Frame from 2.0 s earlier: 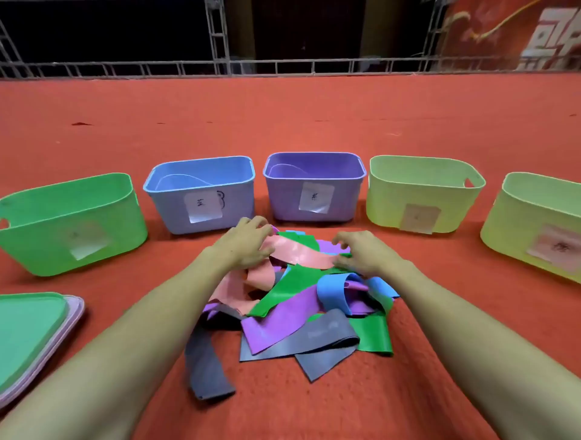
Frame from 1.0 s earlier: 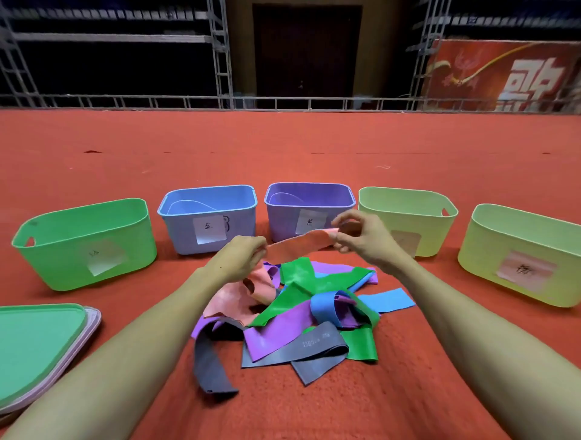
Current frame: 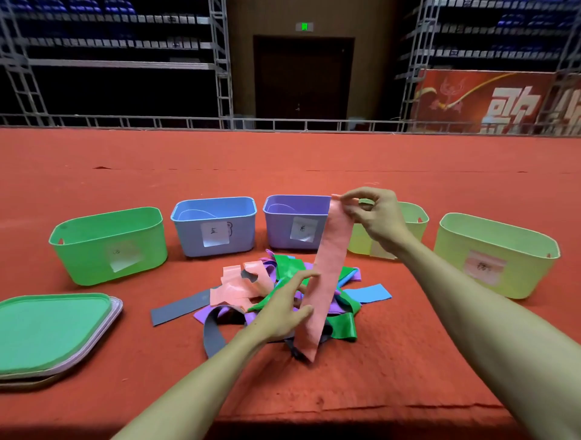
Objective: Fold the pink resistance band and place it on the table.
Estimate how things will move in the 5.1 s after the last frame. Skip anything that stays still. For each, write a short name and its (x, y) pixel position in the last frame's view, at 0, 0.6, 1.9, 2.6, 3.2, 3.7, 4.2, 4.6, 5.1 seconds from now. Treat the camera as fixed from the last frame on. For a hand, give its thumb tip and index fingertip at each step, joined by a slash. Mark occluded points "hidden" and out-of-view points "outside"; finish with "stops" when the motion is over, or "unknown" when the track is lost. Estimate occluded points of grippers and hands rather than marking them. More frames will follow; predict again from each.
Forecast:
pink resistance band: (327, 272) (341, 288) (339, 293) (333, 299) (334, 292) (325, 264) (331, 261) stops
pink resistance band: (255, 279) (255, 279) (255, 287) (258, 279) (264, 263) (292, 241) (309, 253) (312, 254) (314, 255)
left hand: (307, 307)/(320, 275) (322, 350)/(335, 307) (265, 271)/(269, 272) (244, 266)/(247, 266) (266, 233)/(268, 232) (291, 190)/(291, 183) (307, 192)/(310, 187) (310, 196)/(317, 190) (317, 196)/(321, 187)
right hand: (345, 208)/(339, 201) (350, 225)/(345, 210) (342, 239)/(338, 227) (331, 244)/(329, 236) (328, 232)/(324, 224) (330, 207)/(324, 196) (331, 203)/(328, 192) (331, 200)/(330, 191) (334, 201)/(334, 192)

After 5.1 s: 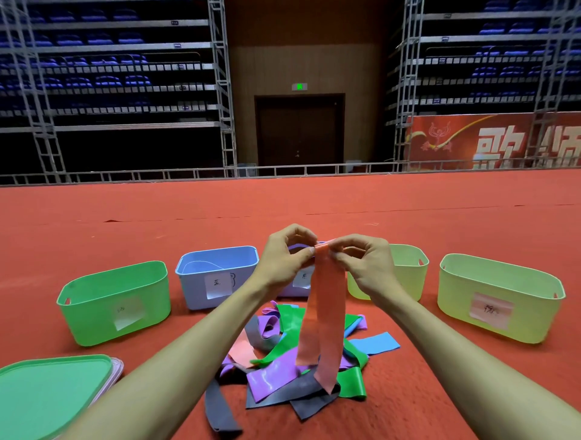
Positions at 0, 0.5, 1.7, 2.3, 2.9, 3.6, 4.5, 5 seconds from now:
pink resistance band: (332, 316) (331, 316) (333, 312) (331, 314) (339, 297) (373, 329) (382, 359) (390, 365)
pink resistance band: (311, 313) (311, 313) (325, 306) (322, 315) (337, 297) (373, 329) (382, 359) (390, 365)
left hand: (313, 251)/(316, 243) (317, 252)/(317, 243) (312, 247)/(318, 245) (316, 245)/(316, 239) (340, 311)/(323, 253) (351, 407)/(355, 363) (348, 421)/(342, 419) (355, 427)/(354, 433)
right hand: (330, 255)/(328, 247) (326, 253)/(333, 242) (336, 251)/(328, 242) (326, 256)/(323, 246) (340, 240)/(340, 229) (382, 257)/(383, 246) (387, 295)/(385, 284) (395, 296)/(394, 285)

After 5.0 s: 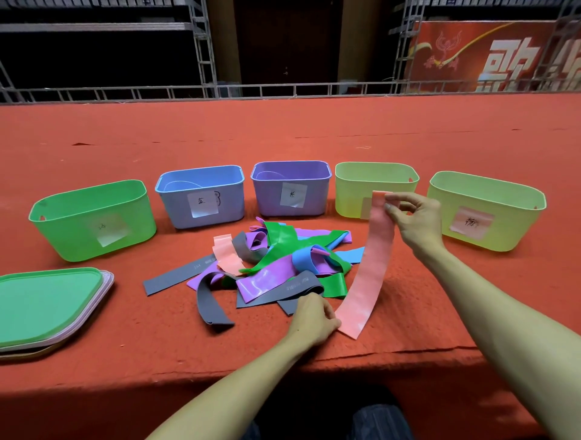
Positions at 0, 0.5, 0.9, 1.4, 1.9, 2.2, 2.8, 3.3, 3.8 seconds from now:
pink resistance band: (373, 268) (375, 266) (376, 268) (376, 268) (378, 269) (378, 268) (366, 269) (366, 267) (353, 252)
pink resistance band: (373, 268) (375, 266) (376, 268) (376, 268) (378, 269) (378, 268) (366, 269) (366, 267) (353, 252)
pink resistance band: (227, 256) (227, 256) (227, 256) (227, 256) (227, 256) (227, 256) (226, 250) (226, 245) (249, 213)
left hand: (336, 319)/(336, 323) (323, 314)/(328, 320) (325, 314)/(329, 316) (342, 316)/(348, 312) (346, 318)/(347, 310) (271, 249)/(270, 252) (217, 240)/(218, 241) (208, 229)/(218, 230) (249, 180)/(260, 180)
right hand: (384, 205)/(384, 195) (390, 205)/(390, 196) (393, 208)/(393, 199) (395, 211)/(395, 203) (394, 210)/(395, 201) (382, 214)/(381, 204) (354, 219)/(349, 210) (352, 214)/(349, 207) (353, 188)/(354, 178)

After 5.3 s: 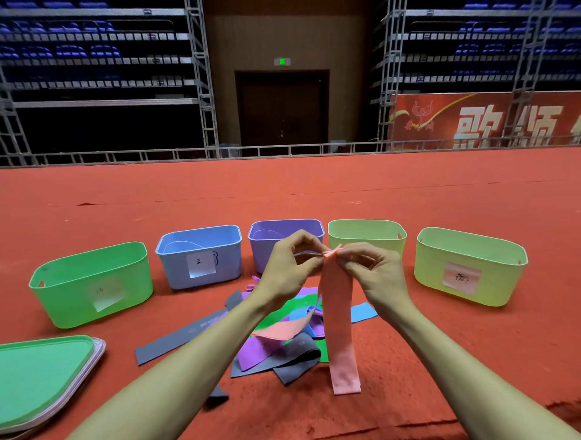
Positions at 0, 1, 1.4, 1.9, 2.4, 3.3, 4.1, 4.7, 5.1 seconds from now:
pink resistance band: (339, 322) (345, 322) (350, 318) (351, 320) (351, 319) (349, 321) (343, 318) (352, 298) (374, 303)
pink resistance band: (339, 322) (345, 322) (350, 318) (351, 320) (351, 319) (349, 321) (343, 318) (352, 298) (374, 303)
pink resistance band: (300, 322) (315, 314) (333, 315) (334, 314) (334, 313) (332, 313) (331, 314) (350, 302) (373, 309)
left hand: (324, 259)/(323, 252) (330, 257)/(328, 251) (333, 257)/(330, 248) (324, 248)/(329, 252) (321, 247)/(325, 251) (343, 264)/(337, 257) (333, 252)/(337, 246) (349, 324)/(337, 265) (357, 363)/(344, 301)
right hand: (340, 261)/(335, 253) (340, 261)/(348, 258) (341, 260)/(348, 255) (340, 261)/(344, 253) (340, 261)/(344, 255) (343, 261)/(348, 256) (340, 261)/(339, 255) (356, 235)/(358, 224) (387, 233)/(387, 221)

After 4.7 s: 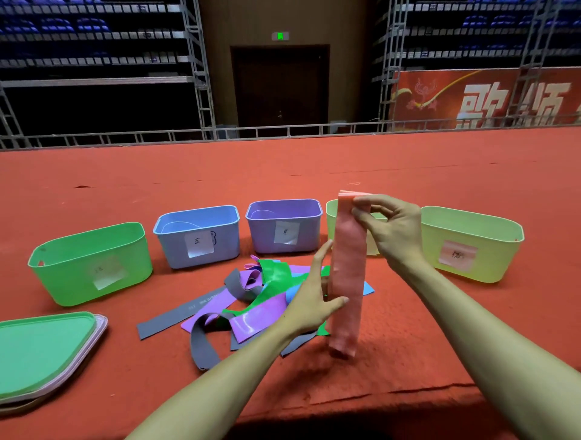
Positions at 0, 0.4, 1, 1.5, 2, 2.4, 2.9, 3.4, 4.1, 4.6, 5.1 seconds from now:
pink resistance band: (349, 272) (370, 278) (394, 320) (395, 323) (395, 325) (401, 328) (402, 326) (398, 326) (401, 326) (399, 319) (388, 291)
pink resistance band: (349, 272) (370, 278) (394, 320) (395, 323) (395, 325) (401, 328) (402, 326) (398, 326) (401, 326) (399, 319) (388, 291)
pink resistance band: (345, 274) (369, 278) (394, 320) (395, 323) (395, 325) (401, 328) (402, 326) (400, 328) (402, 328) (399, 319) (388, 291)
left hand: (345, 298)/(334, 241) (353, 335)/(341, 277) (351, 361)/(344, 343) (346, 366)/(350, 356) (343, 364)/(349, 356) (359, 375)/(358, 356) (342, 359)/(349, 347) (336, 359)/(344, 353) (354, 375)/(350, 349) (348, 369)/(356, 350) (355, 360)/(359, 333)
right hand: (353, 210)/(355, 199) (384, 209)/(385, 197) (405, 265)/(405, 254) (408, 266)/(407, 255) (413, 270)/(411, 258) (418, 272)/(416, 263) (420, 273)/(418, 263) (420, 274)/(418, 266) (421, 276)/(420, 268) (420, 267)/(421, 255) (406, 229)/(409, 220)

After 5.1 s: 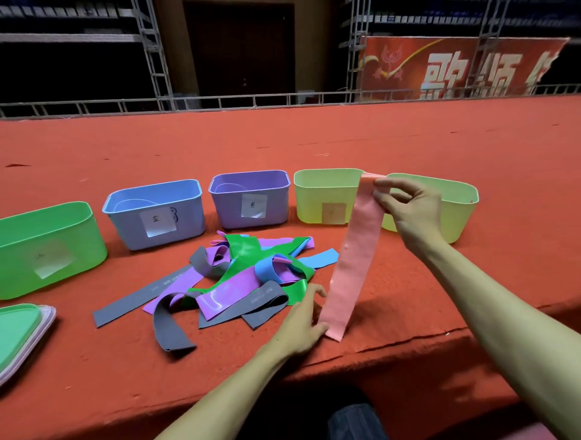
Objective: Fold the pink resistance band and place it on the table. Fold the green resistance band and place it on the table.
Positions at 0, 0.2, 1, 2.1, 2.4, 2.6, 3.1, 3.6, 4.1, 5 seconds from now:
pink resistance band: (356, 257) (351, 246) (355, 226) (378, 247) (387, 261) (387, 264) (399, 270) (397, 275) stops
pink resistance band: (356, 257) (351, 246) (355, 226) (378, 247) (387, 261) (387, 264) (399, 270) (397, 275) stops
pink resistance band: (356, 257) (351, 246) (355, 226) (376, 247) (384, 261) (385, 264) (398, 270) (397, 275) stops
left hand: (326, 325)/(329, 299) (328, 319)/(332, 294) (358, 254)/(366, 203) (383, 312)/(382, 260) (413, 310)/(397, 264) (414, 297)/(393, 267) (418, 301)/(401, 268) (412, 303)/(398, 278) (408, 308)/(399, 271) (378, 292)/(369, 284)
right hand: (373, 193)/(375, 183) (365, 178)/(367, 166) (359, 149)/(360, 134) (380, 182)/(378, 174) (376, 209)/(374, 203) (376, 221)/(373, 216) (379, 233)/(376, 230) (378, 236)/(375, 234) (374, 241)/(376, 231) (378, 229)/(385, 232)

